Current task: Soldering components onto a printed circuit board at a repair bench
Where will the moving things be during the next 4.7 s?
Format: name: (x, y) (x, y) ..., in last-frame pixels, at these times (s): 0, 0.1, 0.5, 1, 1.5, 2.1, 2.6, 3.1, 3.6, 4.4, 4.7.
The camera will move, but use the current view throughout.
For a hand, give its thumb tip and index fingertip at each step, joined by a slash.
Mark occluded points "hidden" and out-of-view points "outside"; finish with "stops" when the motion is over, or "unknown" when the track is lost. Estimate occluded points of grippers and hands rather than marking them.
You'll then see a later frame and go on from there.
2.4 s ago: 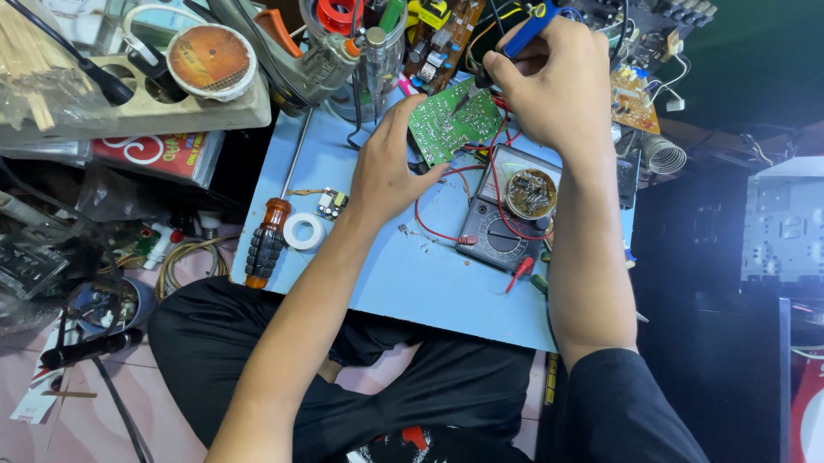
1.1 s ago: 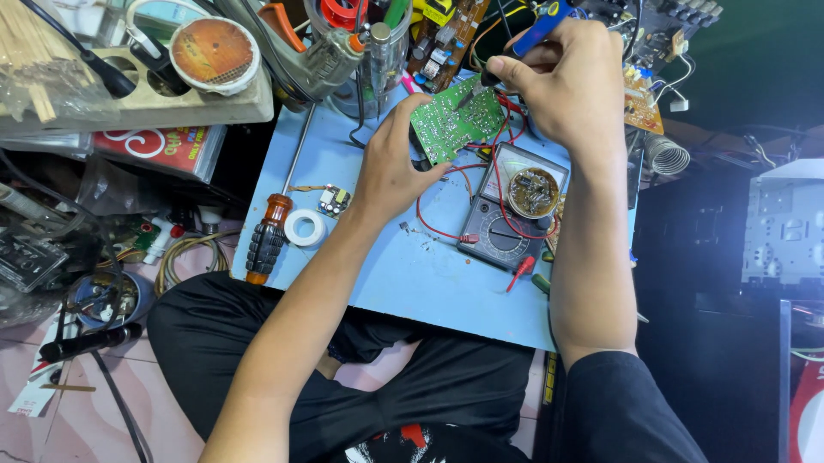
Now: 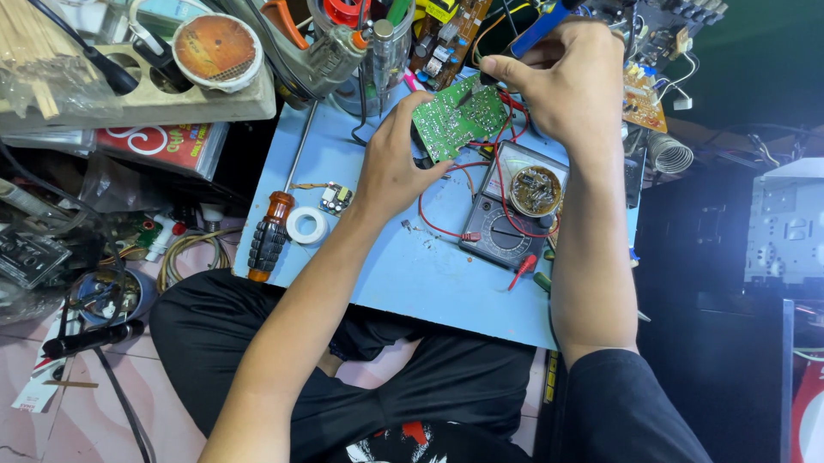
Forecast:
right hand: (482, 60)/(527, 76) (482, 58)/(529, 76) (487, 72)/(500, 52) (486, 66)/(504, 50) (490, 50)/(507, 51) (488, 54)/(511, 70) (485, 56)/(510, 74) (484, 53)/(509, 72) (477, 63)/(495, 55) (478, 82)/(493, 64) (472, 86)/(491, 72)

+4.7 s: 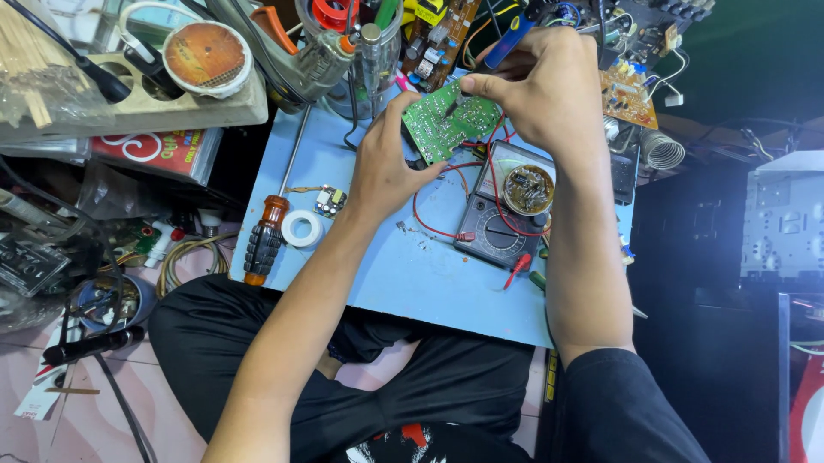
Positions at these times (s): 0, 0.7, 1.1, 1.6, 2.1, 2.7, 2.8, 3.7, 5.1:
right hand: (460, 87)/(479, 73) (459, 76)/(477, 67) (464, 63)/(483, 65) (464, 62)/(480, 63) (457, 79)/(497, 79) (451, 83)/(496, 78) (449, 85)/(490, 80) (461, 76)/(478, 70) (463, 69)/(501, 62)

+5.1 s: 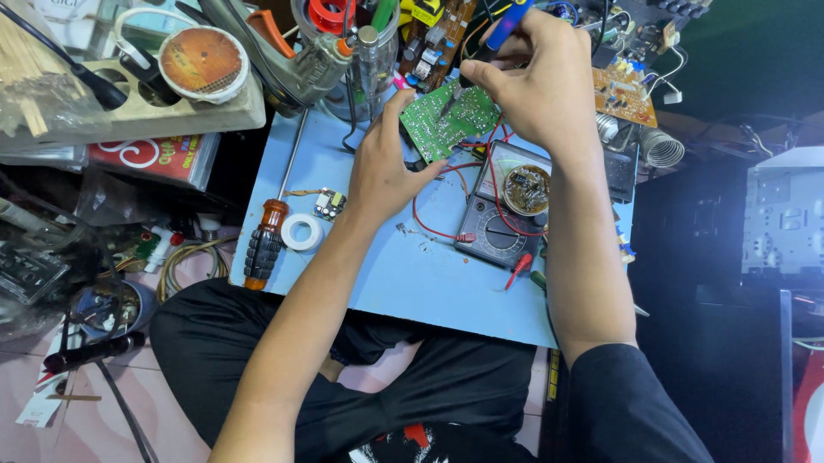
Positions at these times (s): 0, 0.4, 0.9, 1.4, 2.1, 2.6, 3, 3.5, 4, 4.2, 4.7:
blue-handled soldering iron: (496, 40) (496, 40) (494, 39) (492, 40) (495, 39) (497, 41) (501, 44) (503, 53) (506, 63) (504, 61) (512, 45)
right hand: (462, 69)/(500, 62) (461, 73)/(498, 65) (455, 72)/(491, 65) (468, 55)/(473, 42) (485, 66)/(478, 52) (487, 64)/(486, 51) (493, 67)/(484, 52) (490, 81)/(479, 71) (491, 92)/(482, 90) (491, 89)/(492, 100) (493, 70)/(485, 64)

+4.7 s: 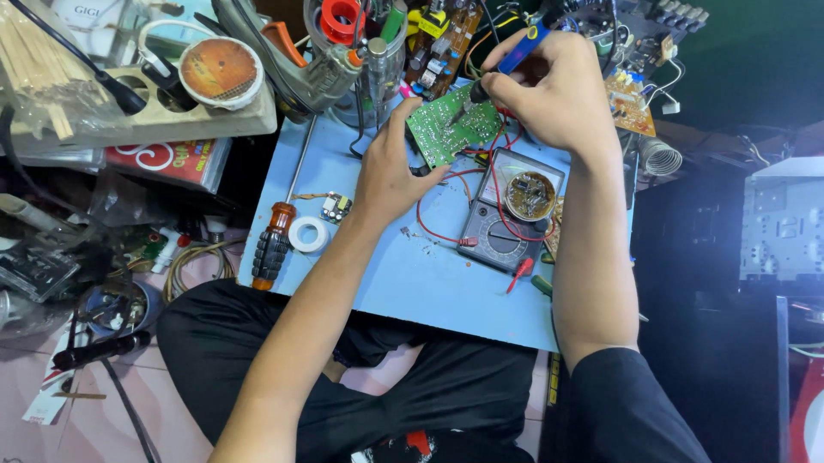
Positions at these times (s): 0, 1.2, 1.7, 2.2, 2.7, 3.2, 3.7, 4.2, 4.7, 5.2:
blue-handled soldering iron: (514, 58) (503, 48) (492, 45) (496, 48) (501, 50) (492, 61) (501, 54) stops
right hand: (496, 82)/(488, 76) (481, 68)/(490, 58) (475, 64)/(498, 57) (490, 64)/(485, 43) (494, 64)/(494, 49) (488, 85)/(477, 62) (496, 73)/(490, 60) (494, 74)/(489, 62) (493, 75)/(487, 61) (499, 76)/(493, 56)

